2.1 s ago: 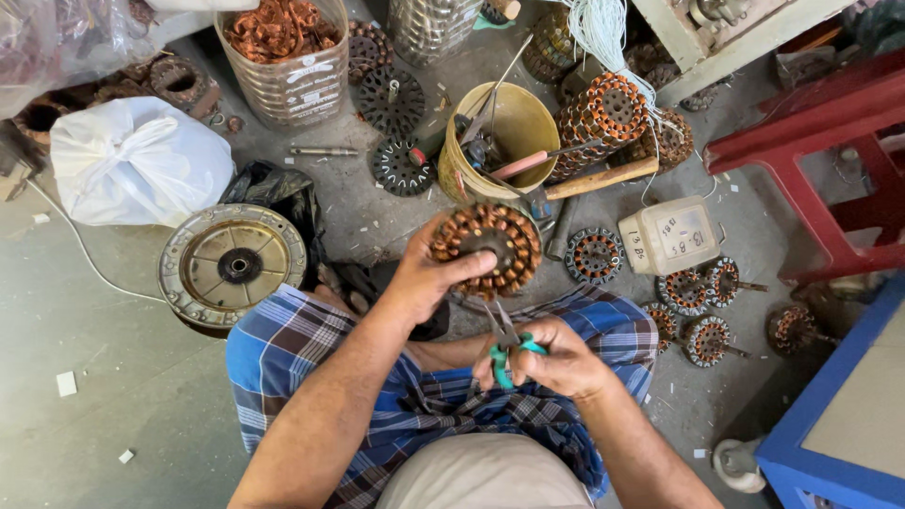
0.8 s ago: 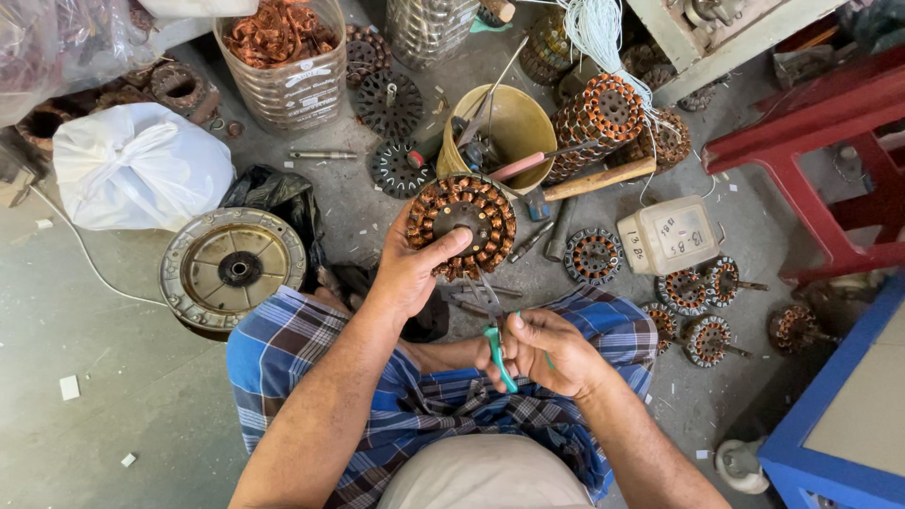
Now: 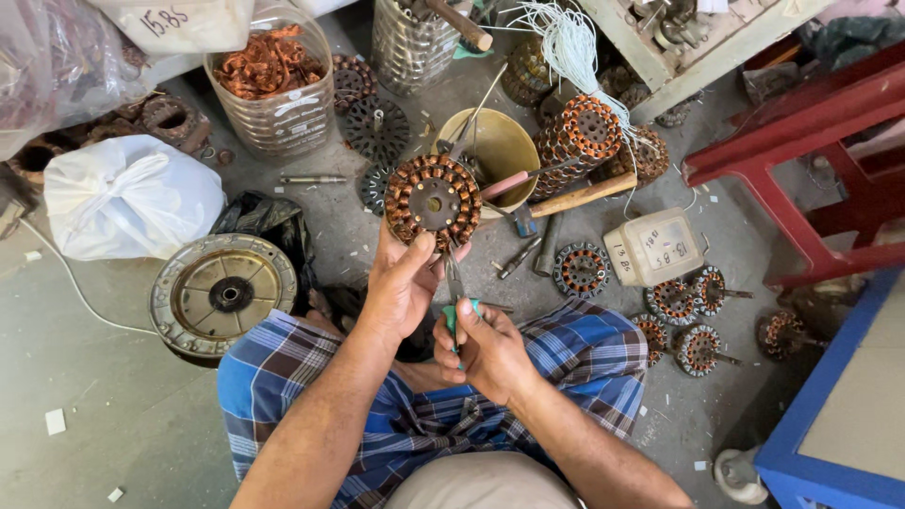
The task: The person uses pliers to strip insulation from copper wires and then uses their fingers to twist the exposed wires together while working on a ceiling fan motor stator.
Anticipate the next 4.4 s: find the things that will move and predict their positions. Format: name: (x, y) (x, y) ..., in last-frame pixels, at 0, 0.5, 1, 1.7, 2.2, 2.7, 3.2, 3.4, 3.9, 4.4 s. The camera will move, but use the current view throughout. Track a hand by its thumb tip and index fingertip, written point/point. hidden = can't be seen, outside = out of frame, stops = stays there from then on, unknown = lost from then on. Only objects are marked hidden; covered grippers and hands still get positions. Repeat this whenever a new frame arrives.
copper-wound fan stator: (433, 204) (407, 218) (413, 220) (433, 227) (448, 236) (432, 226) (432, 226) (434, 231) (427, 214) (417, 224)
green-handled needle-nose pliers: (458, 300) (485, 312) (483, 307) (474, 306) (481, 335) (480, 340) (468, 316) (474, 317) (450, 304) (482, 314)
left hand: (428, 235)/(415, 189) (417, 227)/(391, 204) (423, 228)/(397, 205) (443, 241)/(423, 210) (449, 247)/(440, 208) (435, 238)/(415, 202) (436, 238)/(416, 201) (442, 241)/(420, 203) (422, 233)/(414, 201) (426, 231)/(409, 209)
right hand: (470, 301)/(466, 336) (478, 333)/(472, 328) (474, 323)/(467, 318) (473, 312)/(473, 345) (505, 325)/(473, 342) (502, 356)/(488, 370) (487, 316)/(480, 352) (469, 329)/(480, 359) (459, 312)/(458, 344) (482, 333)/(474, 332)

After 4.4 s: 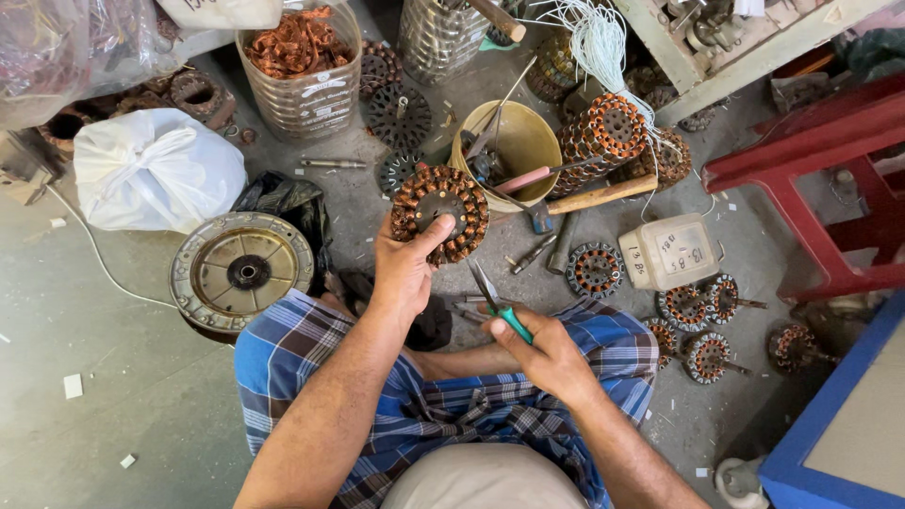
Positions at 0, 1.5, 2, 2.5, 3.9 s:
copper-wound fan stator: (438, 213) (465, 228) (447, 215) (450, 217) (430, 206)
green-handled needle-nose pliers: (498, 307) (492, 323) (479, 321) (479, 307) (483, 295)
left hand: (448, 220)/(431, 197) (469, 240)/(460, 207) (452, 224)/(439, 199) (456, 225)/(444, 195) (439, 215)/(418, 192)
right hand: (496, 325)/(488, 325) (514, 324)/(504, 361) (495, 335)/(478, 356) (492, 307)/(489, 342) (477, 311)/(470, 309)

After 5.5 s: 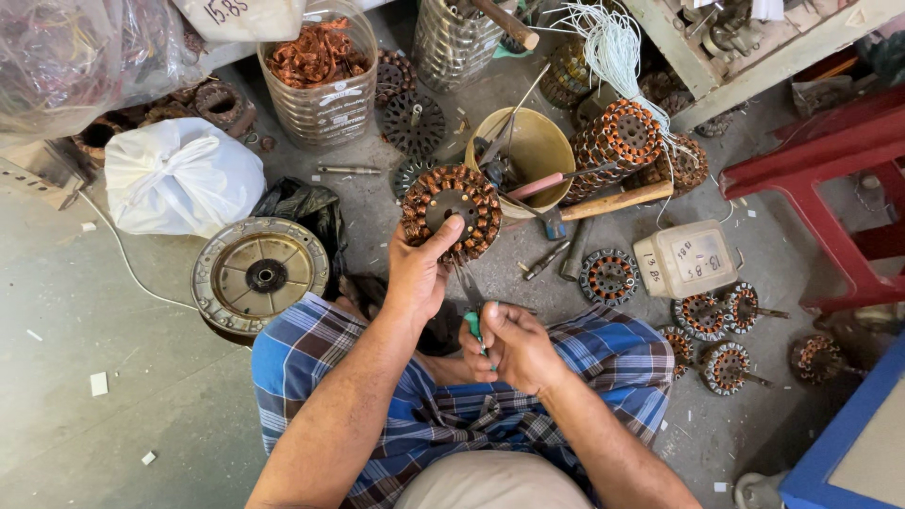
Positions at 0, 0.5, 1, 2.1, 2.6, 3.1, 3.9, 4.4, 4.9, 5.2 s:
copper-wound fan stator: (451, 213) (448, 218) (444, 215) (438, 210) (435, 209) (459, 219) (437, 209) (442, 213) (434, 207) (432, 207)
green-handled needle-nose pliers: (472, 310) (457, 311) (499, 305) (489, 289) (480, 288) (489, 317) (468, 300) (475, 299) (472, 307) (497, 296)
left hand: (456, 220)/(448, 201) (456, 225)/(440, 197) (451, 224)/(431, 198) (445, 216)/(425, 193) (443, 218)/(422, 195) (461, 228)/(452, 193) (438, 210)/(424, 188) (445, 215)/(430, 193) (437, 210)/(420, 189) (437, 214)/(417, 192)
right hand: (497, 303)/(491, 337) (465, 328)/(443, 346) (497, 323)/(488, 325) (484, 294)/(478, 305) (475, 294)/(469, 302) (512, 305)/(512, 351) (489, 300)/(466, 331) (467, 312)/(484, 325) (475, 325)/(458, 331) (495, 310)/(483, 304)

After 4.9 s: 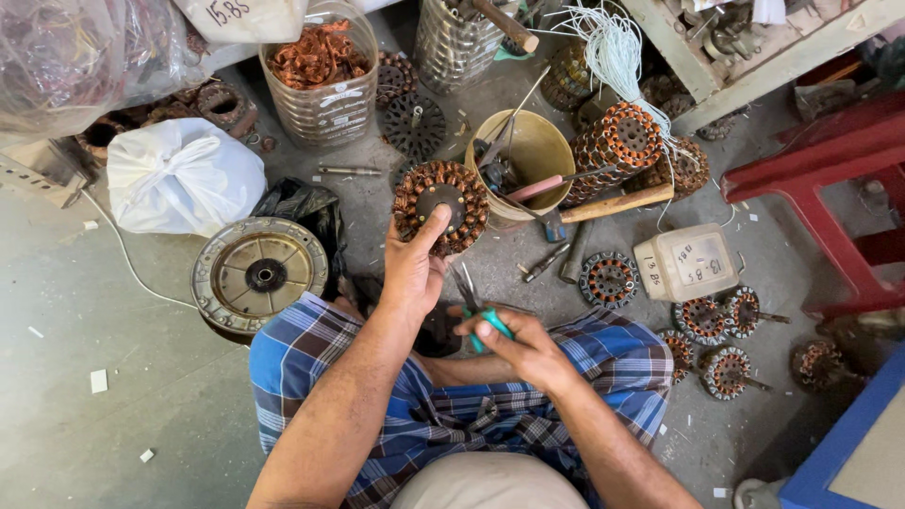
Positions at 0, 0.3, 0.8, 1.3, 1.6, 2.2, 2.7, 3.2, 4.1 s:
green-handled needle-nose pliers: (477, 308) (502, 297) (501, 294) (494, 320) (482, 301) (481, 303) (495, 306) (504, 296) (477, 310)
left hand: (444, 211)/(428, 189) (444, 214)/(424, 192) (464, 222)/(449, 196) (449, 214)/(433, 190) (454, 216)/(440, 192) (464, 223)/(442, 193) (448, 213)/(428, 190) (457, 219)/(434, 189) (457, 223)/(443, 199)
right hand: (480, 326)/(462, 332) (500, 311)/(488, 305) (504, 303)/(487, 313) (518, 334)/(486, 344) (504, 303)/(478, 329) (475, 315)/(479, 339) (492, 325)/(483, 329) (503, 313)/(495, 311) (499, 316)/(476, 342)

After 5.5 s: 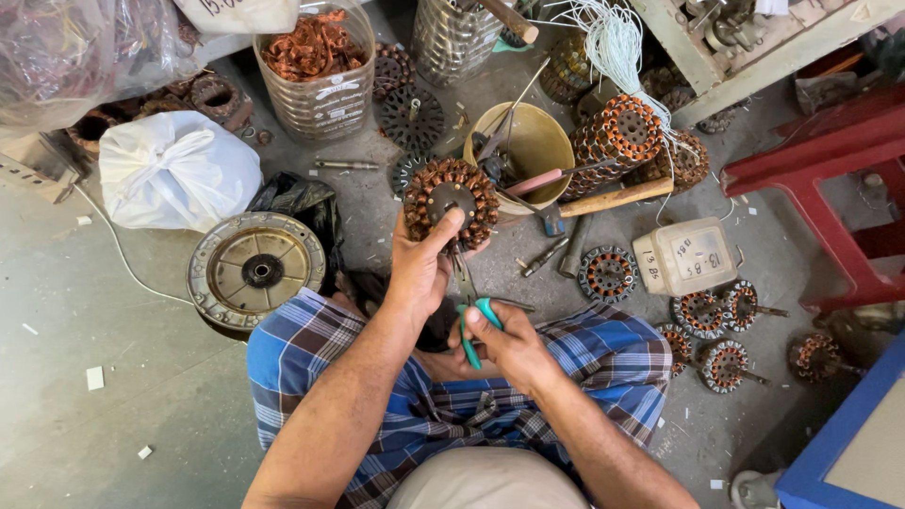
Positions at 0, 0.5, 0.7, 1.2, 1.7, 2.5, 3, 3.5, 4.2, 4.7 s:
copper-wound fan stator: (451, 205) (447, 208) (455, 210) (463, 213) (469, 201) (421, 220) (425, 220) (424, 221) (417, 219) (400, 215)
green-handled needle-nose pliers: (470, 297) (487, 300) (491, 299) (496, 298) (519, 278) (505, 285) (504, 294) (505, 297) (484, 298) (464, 288)
left hand: (457, 214)/(442, 189) (453, 214)/(437, 191) (461, 219)/(446, 192) (468, 224)/(446, 184) (443, 226)/(429, 161) (345, 197)/(418, 158) (364, 193)/(416, 159) (368, 198)/(415, 160) (383, 214)/(406, 160) (344, 199)/(384, 165)
right hand: (473, 312)/(467, 333) (508, 304)/(484, 330) (515, 299)/(496, 327) (485, 311)/(502, 317) (500, 287)/(527, 288) (501, 306)/(510, 285) (495, 315)/(510, 304) (497, 319)/(515, 309) (467, 314)/(491, 313) (452, 302)/(449, 299)

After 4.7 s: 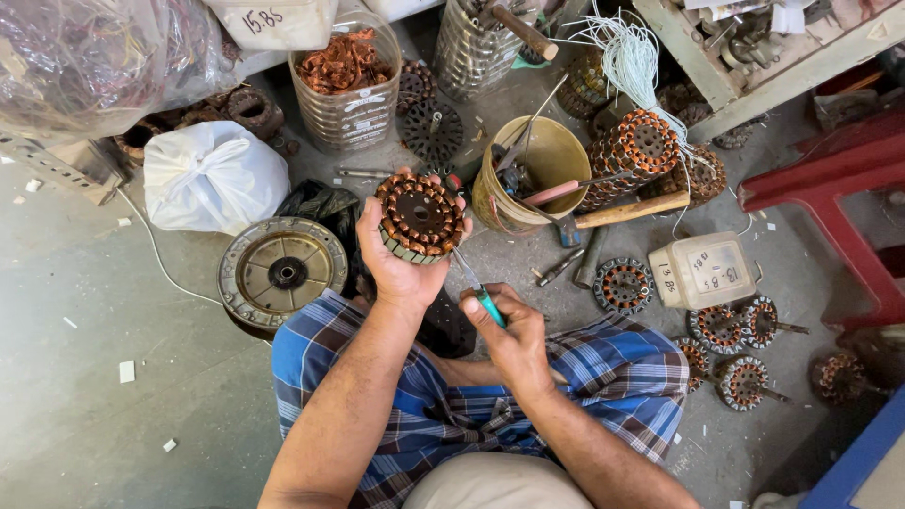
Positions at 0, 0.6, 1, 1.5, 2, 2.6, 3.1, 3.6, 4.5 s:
copper-wound fan stator: (420, 218) (426, 221) (421, 219) (434, 226) (460, 238) (482, 249) (452, 233) (460, 244) (452, 267)
green-handled needle-nose pliers: (479, 290) (487, 294) (478, 293) (491, 334) (475, 324) stops
small copper wire coil: hidden hidden hidden (464, 267) (477, 285) (508, 287) (569, 252) (557, 274) (559, 259)
left hand: (368, 201)/(406, 170) (394, 228)/(407, 160) (366, 209)/(403, 168) (394, 218)/(426, 166) (435, 227)/(465, 182) (447, 216)/(497, 197) (411, 202)/(456, 189) (489, 225)/(452, 213) (528, 236)/(550, 261)
right hand: (467, 304)/(465, 301) (472, 309)/(478, 301) (465, 309)/(461, 309) (479, 327)/(489, 319) (479, 300)/(480, 278) (500, 296)/(515, 286) (590, 250)/(585, 246) (573, 270)/(561, 264) (566, 263)/(571, 250)

